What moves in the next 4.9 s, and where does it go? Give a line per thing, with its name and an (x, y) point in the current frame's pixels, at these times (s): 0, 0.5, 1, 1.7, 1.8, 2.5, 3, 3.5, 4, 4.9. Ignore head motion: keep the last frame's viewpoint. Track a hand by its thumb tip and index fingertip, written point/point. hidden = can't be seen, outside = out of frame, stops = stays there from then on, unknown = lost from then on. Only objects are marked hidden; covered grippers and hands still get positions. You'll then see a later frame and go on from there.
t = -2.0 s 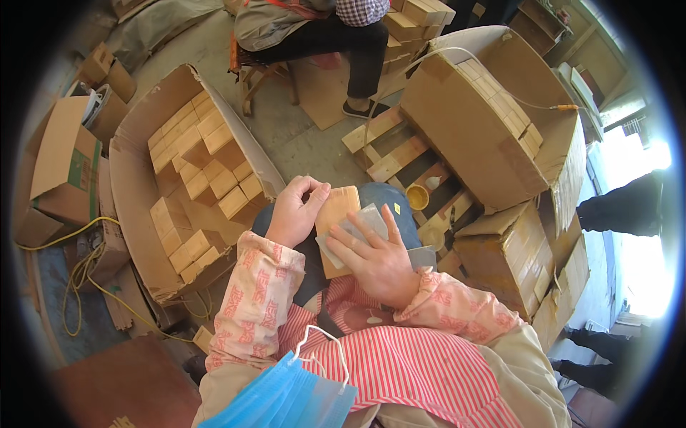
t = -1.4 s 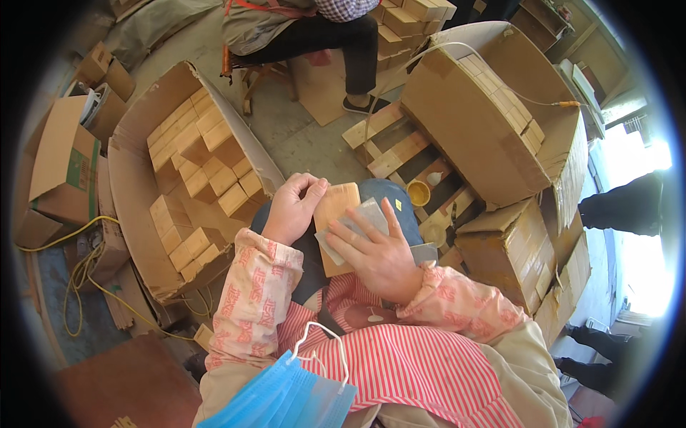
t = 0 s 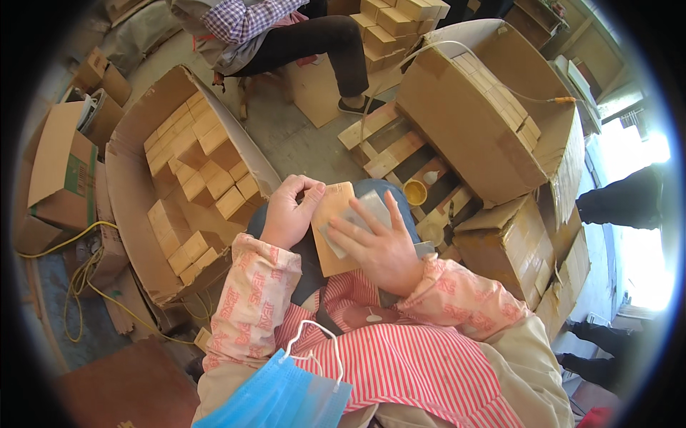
wooden box: (337, 227) (334, 229) (336, 230) (336, 230) (336, 230) (342, 231) (341, 231) (339, 231) (340, 231) (344, 241)
light gray sandpaper sheet: (357, 224) (351, 229) (371, 185) (402, 230) (385, 232) (391, 223) (360, 221) (363, 227) (406, 208) (406, 253)
left hand: (323, 187)/(320, 192) (317, 185)/(317, 191) (306, 183)/(308, 179) (287, 180)/(280, 186) (306, 201)/(294, 194) (316, 199)/(308, 184) (318, 201)/(313, 191) (318, 202)/(311, 191) (295, 182)/(280, 157) (350, 272)/(320, 198)
right hand: (354, 246)/(330, 224) (348, 251)/(320, 231) (372, 206)/(357, 180) (406, 213)/(397, 216) (388, 208)/(378, 212) (370, 258)/(349, 239) (357, 254)/(337, 230) (357, 252)/(336, 229) (411, 203)/(400, 193) (405, 241)/(397, 243)

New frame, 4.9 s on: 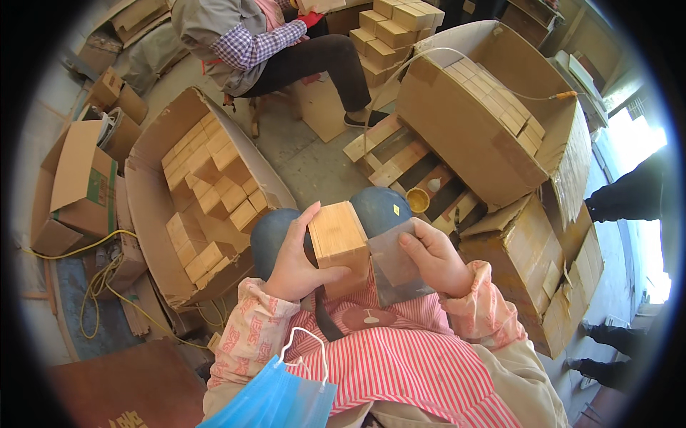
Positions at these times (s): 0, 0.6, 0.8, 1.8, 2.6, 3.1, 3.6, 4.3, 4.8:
wooden box: (340, 244) (321, 221) (325, 221) (327, 206) (179, 224) (198, 243) (202, 248) (192, 247) (192, 247)
light gray sandpaper sheet: (397, 254) (408, 245) (394, 258) (374, 243) (367, 213) (357, 208) (350, 207) (346, 205) (342, 205)
left hand: (346, 273)/(318, 206) (336, 247)/(268, 185) (342, 252)/(274, 203) (332, 258)/(320, 215) (189, 244)/(169, 225) (210, 252)/(205, 231) (216, 253)/(208, 239) (220, 218)/(208, 201) (219, 223)/(210, 204)
right hand: (394, 242)/(388, 245) (396, 208)/(374, 223) (374, 205)/(342, 227) (356, 223)/(368, 177) (352, 190)/(362, 167) (347, 191)/(360, 175) (342, 190)/(355, 176) (339, 192)/(349, 181) (335, 193)/(346, 182)

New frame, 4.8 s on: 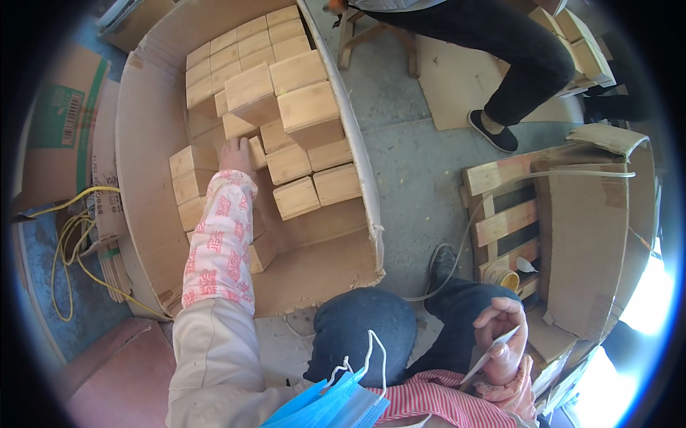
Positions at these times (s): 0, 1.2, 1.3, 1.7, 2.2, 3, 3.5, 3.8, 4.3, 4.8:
wooden box: (250, 154) outside outside outside outside outside outside outside outside outside
light gray sandpaper sheet: (489, 356) outside outside outside outside outside outside outside (515, 420) (520, 403)
left hand: (248, 171)/(243, 140) (391, 359)/(377, 402) (429, 369)/(436, 407) (467, 426)/(478, 401) (469, 392)/(482, 324) (442, 382)/(485, 329) (413, 367)/(479, 332) (411, 364)/(477, 333) (428, 408)/(474, 354) (440, 402)/(472, 339)
right hand: (497, 352)/(495, 296) (515, 376)/(510, 341) (518, 357)/(506, 320) (522, 385)/(521, 326) (472, 412)/(539, 328) (449, 417)/(529, 362) (485, 422)/(533, 355) (500, 420)/(528, 359) (502, 369)/(523, 330) (503, 354)/(523, 327)

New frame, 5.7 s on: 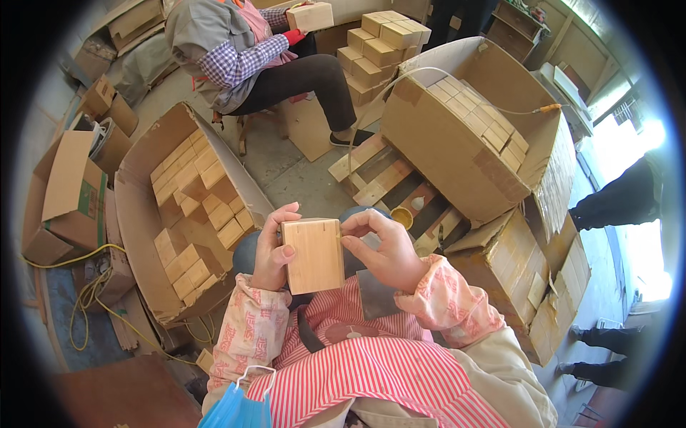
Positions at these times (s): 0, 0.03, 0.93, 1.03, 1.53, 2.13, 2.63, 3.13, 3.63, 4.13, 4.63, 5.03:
wooden box: (314, 255) (314, 255) (311, 253) (309, 251) (305, 255) (308, 258) (304, 258) (309, 270) stops
small metal putty knife: hidden hidden hidden hidden hidden hidden hidden hidden (439, 237) (424, 233) (405, 228) (403, 227)
left hand: (289, 248)/(296, 216) (289, 248)/(296, 216) (285, 243)/(296, 214) (283, 239)/(295, 212) (296, 229)/(334, 213) (296, 210)/(335, 222) (289, 227)/(329, 225) (284, 248)/(316, 238) (280, 253)/(311, 242) stops
right hand: (344, 243)/(346, 231) (344, 243)/(346, 230) (361, 246)/(366, 243) (365, 256)/(366, 251) (343, 273)/(335, 199) (321, 285)/(319, 217) (363, 242)/(361, 203) (432, 228)/(431, 227) (429, 242)/(432, 241) (439, 236)/(439, 238) (405, 228)/(408, 230) (406, 224)/(407, 228)

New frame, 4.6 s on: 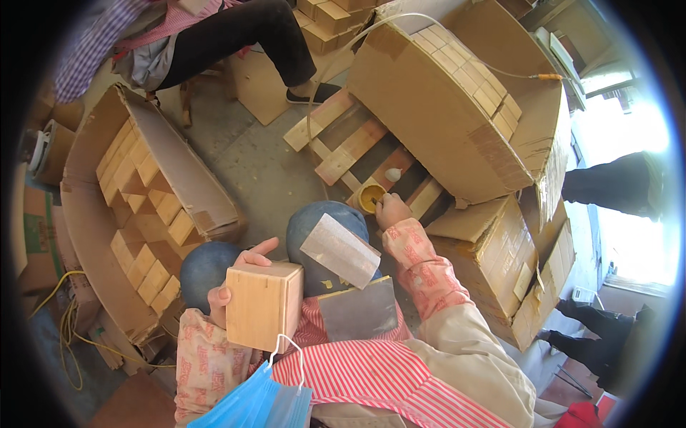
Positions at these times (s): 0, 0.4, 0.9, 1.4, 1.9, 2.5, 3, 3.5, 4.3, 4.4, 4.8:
small metal putty knife: (378, 202) (375, 199) (401, 201) (322, 285) (322, 287) (318, 290) (318, 289) (318, 283) (316, 263) (323, 268) (317, 278)
left hand: (224, 293)/(264, 261) (222, 289)/(263, 260) (228, 280)/(270, 255) (240, 282)/(274, 255) (240, 285)/(276, 257) (238, 283)/(275, 258) (238, 284)/(276, 260) (238, 282)/(278, 258) (238, 279)/(276, 250) (238, 278)/(274, 252) (238, 283)/(275, 258)
right hand: (378, 203)/(381, 203) (379, 196)/(380, 199) (412, 209)/(411, 212) (338, 290)/(325, 281) (334, 287)/(318, 281) (334, 293)/(324, 284) (340, 297)/(312, 292) (342, 297)/(306, 289) (342, 276)/(313, 266) (336, 277)/(316, 268) (329, 287)/(313, 278)

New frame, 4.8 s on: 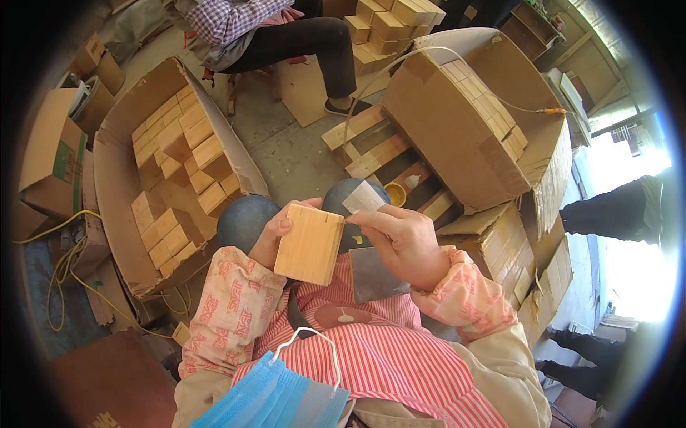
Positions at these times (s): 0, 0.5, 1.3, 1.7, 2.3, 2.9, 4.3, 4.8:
wooden box: (309, 244) (308, 244) (308, 245) (310, 242) (315, 245) (314, 250) (296, 232) (311, 230)
dark gray sanding sponge: (377, 275) (377, 275) (375, 281) (345, 277) (329, 282) (331, 272) (371, 284) (363, 299)
small metal putty knife: (357, 221) (352, 240) (367, 256) (372, 240) (364, 235) (364, 226) (375, 237) (352, 214)
left hand: (286, 219)/(317, 212) (284, 218)/(316, 208) (282, 223)/(308, 211) (284, 217)/(314, 202) (289, 227)/(313, 210) (292, 230)/(313, 207) (261, 218)/(283, 187) (280, 268)/(297, 192)
right hand: (366, 231)/(353, 221) (367, 237)/(356, 230) (369, 280)/(368, 254) (343, 256)/(354, 227) (332, 235)/(339, 221) (339, 227)/(340, 227) (358, 262)/(365, 234) (341, 211)/(312, 236)

